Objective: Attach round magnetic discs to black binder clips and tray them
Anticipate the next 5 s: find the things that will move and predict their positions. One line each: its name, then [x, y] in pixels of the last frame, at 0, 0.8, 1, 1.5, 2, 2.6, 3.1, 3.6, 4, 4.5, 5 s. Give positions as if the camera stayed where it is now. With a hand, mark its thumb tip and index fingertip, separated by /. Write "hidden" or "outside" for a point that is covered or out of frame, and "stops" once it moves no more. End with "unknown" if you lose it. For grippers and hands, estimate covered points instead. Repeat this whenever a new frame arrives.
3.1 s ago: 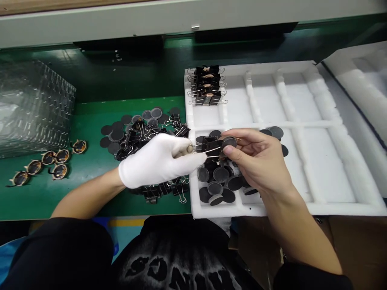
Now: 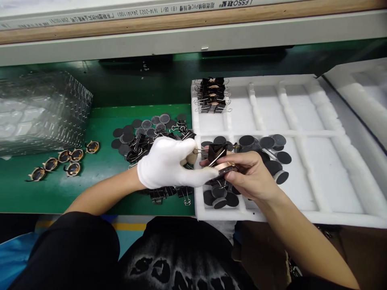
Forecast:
rose-gold watch case with black discs: [226, 169] [232, 162] [233, 159] [229, 137] [216, 110] [213, 114] stops
black binder clip: hidden hidden hidden [243, 138] [225, 111] [221, 113] stops
black binder clip: [216, 153] [219, 163] [220, 162] [216, 136] [207, 111] [205, 114] stops
rose-gold watch case: [92, 147] [92, 147] [92, 147] [92, 147] [92, 147] [92, 147] [92, 147] [95, 149] [112, 131] [208, 135] [209, 149]
round black disc: hidden hidden hidden hidden [224, 141] [225, 152] [222, 153] [217, 154] [213, 155] stops
left hand: [214, 167]/[185, 164] [209, 169]/[186, 173] [211, 163]/[190, 172] [221, 134]/[207, 142] [208, 114]/[199, 108] [181, 106]/[176, 105] [83, 157]/[76, 155] [104, 150]/[96, 136] [121, 131]/[123, 128] [210, 141]/[214, 136] [198, 157]/[205, 145]
right hand: [220, 177]/[216, 161] [225, 168]/[222, 154] [225, 164]/[221, 150] [240, 149]/[248, 115] [230, 146]/[222, 141] [224, 150]/[219, 151] unknown

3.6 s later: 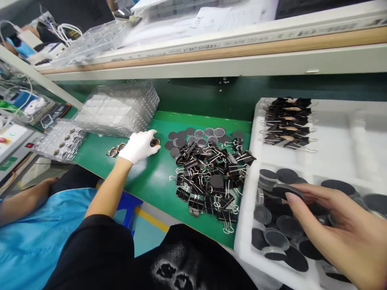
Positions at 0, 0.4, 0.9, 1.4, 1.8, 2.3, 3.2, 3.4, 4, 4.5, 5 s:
rose-gold watch case: [154, 143] [179, 134] [284, 165] [283, 182] [311, 184] [308, 182] [272, 213] [283, 215] [288, 220] [298, 212] [294, 210]
round black disc: [292, 191] [289, 191] [288, 190] [287, 189] [318, 186] [315, 182] [294, 212] [289, 220] [294, 225] [306, 216] [301, 214]
black binder clip: hidden hidden hidden hidden [245, 157] [248, 163] [274, 185] [281, 186] [285, 182] [295, 188] [290, 188]
left hand: [159, 145]/[155, 132] [183, 135]/[183, 132] [296, 175]/[295, 168] [265, 185]/[274, 174] [227, 177]/[228, 177] [247, 168]/[244, 163] [270, 189]/[297, 162] [278, 194]/[272, 173] [281, 195]/[242, 191] [288, 223]/[236, 189] [279, 206]/[235, 186]

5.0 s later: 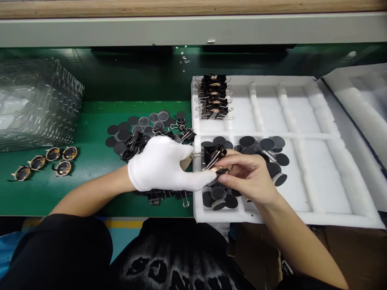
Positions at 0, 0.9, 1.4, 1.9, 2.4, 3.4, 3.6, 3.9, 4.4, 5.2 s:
rose-gold watch case: [219, 171] [232, 152] [242, 149] [251, 140] [244, 145] [222, 167] [222, 171] [221, 176] [230, 166] [234, 174]
round black disc: [221, 172] [232, 152] [243, 149] [251, 140] [244, 145] [222, 169] [222, 172] [221, 177] [230, 167] hidden
black binder clip: [213, 155] [215, 152] [229, 155] [250, 155] [245, 158] hidden hidden hidden hidden hidden
black binder clip: hidden hidden hidden hidden hidden [214, 150] [213, 155] [210, 162] [207, 151] [219, 176]
left hand: [209, 172]/[176, 168] [212, 164]/[183, 173] [208, 161]/[185, 170] [173, 139]/[170, 134] [163, 129]/[162, 131] [209, 168]/[182, 153] [208, 173]/[182, 161] [207, 180]/[173, 164] [201, 161]/[172, 162] [211, 183]/[186, 185]
right hand: [216, 178]/[217, 166] [233, 153]/[239, 143] [243, 147]/[243, 139] [251, 135]/[243, 135] [243, 140]/[235, 139] [215, 167]/[207, 163] [215, 171]/[207, 168] [214, 177]/[206, 176] [220, 168]/[214, 167] [225, 182]/[220, 170]

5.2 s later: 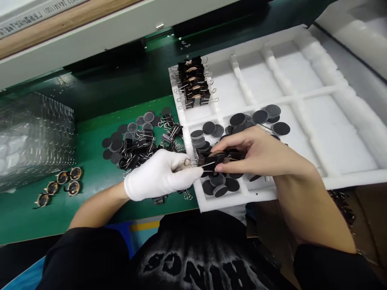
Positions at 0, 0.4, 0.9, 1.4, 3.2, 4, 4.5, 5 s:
rose-gold watch case: [223, 159] [210, 144] [200, 104] [199, 110] stops
black binder clip: [209, 164] [202, 146] [191, 107] [191, 108] [189, 114] stops
rose-gold watch case: [76, 173] [76, 173] hidden hidden [94, 169] [105, 164] [112, 160] [100, 153]
round black disc: hidden hidden hidden [209, 127] [208, 142] [202, 142] stops
left hand: [201, 173]/[177, 181] [202, 140]/[185, 163] [190, 114]/[182, 109] [190, 116]/[179, 111] [117, 184]/[106, 165] [138, 133]/[134, 140] [112, 169]/[114, 148] [108, 160]/[106, 147]
right hand: [214, 169]/[207, 158] [211, 143]/[201, 144] [222, 128]/[221, 124] [213, 132]/[213, 124] [212, 142]/[210, 135] [211, 141]/[206, 137] stops

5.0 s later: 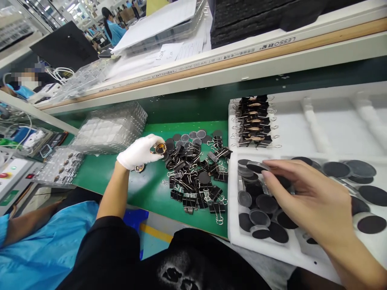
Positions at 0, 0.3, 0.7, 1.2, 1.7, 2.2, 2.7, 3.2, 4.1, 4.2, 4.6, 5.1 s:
rose-gold watch case: [160, 148] [212, 159] [237, 172] [269, 165] [261, 174] [249, 194] [264, 231] [270, 222] [262, 186] [262, 189] [254, 190] [282, 171]
round black disc: [257, 168] [248, 173] [237, 172] [270, 166] [262, 176] [265, 200] [269, 233] [267, 216] [264, 190] [264, 191] [256, 193] [284, 171]
black binder clip: hidden hidden hidden hidden [224, 155] [242, 169] [242, 207] [246, 211] [258, 167] [258, 169] [253, 168] [256, 170]
left hand: [163, 155]/[164, 145] [211, 165]/[214, 153] [235, 174]/[237, 164] [215, 162]/[212, 158] [223, 156]/[218, 161] [242, 177]/[244, 163] [233, 221]/[215, 189] [244, 214]/[220, 188] [250, 196]/[214, 173] [251, 196]/[214, 174] [246, 179]/[215, 171] [248, 179]/[220, 179]
right hand: [265, 173]/[262, 167] [261, 185]/[254, 179] [246, 183]/[245, 161] [267, 164]/[269, 157] [257, 176]/[257, 169] [248, 197]/[241, 190] [268, 246]/[249, 226] [287, 237]/[261, 218] [257, 191]/[255, 185] [259, 194]/[256, 185] [253, 195]/[251, 188] [278, 170]/[278, 157]

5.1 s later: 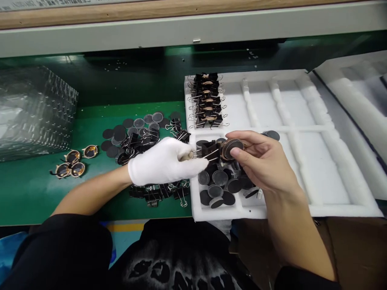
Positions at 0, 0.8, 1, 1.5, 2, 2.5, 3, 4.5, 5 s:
rose-gold watch case: [232, 150] [229, 155] [227, 159] [268, 128] [211, 165] [211, 175] [222, 162] [229, 133] [235, 68]
round black disc: [233, 150] [230, 156] [228, 160] [270, 129] [211, 167] [212, 177] [223, 163] [229, 135] hidden
black binder clip: [211, 153] [215, 158] [213, 162] [257, 144] hidden hidden hidden [245, 132] [245, 70]
black binder clip: hidden hidden hidden [181, 137] [199, 148] [199, 165] [202, 155] [217, 130] hidden
left hand: [205, 164]/[179, 169] [206, 169]/[179, 171] [204, 172]/[177, 173] [175, 139]/[168, 139] [191, 134]/[181, 146] [197, 173]/[167, 170] [192, 157]/[168, 165] [226, 139]/[215, 129] [237, 70]/[229, 67]
right hand: [228, 149]/[228, 137] [219, 159]/[219, 147] [217, 163]/[216, 151] [258, 125]/[253, 126] [207, 171]/[203, 161] [206, 183]/[200, 176] [215, 167]/[210, 161] [242, 140]/[247, 106] [235, 134]/[243, 111]

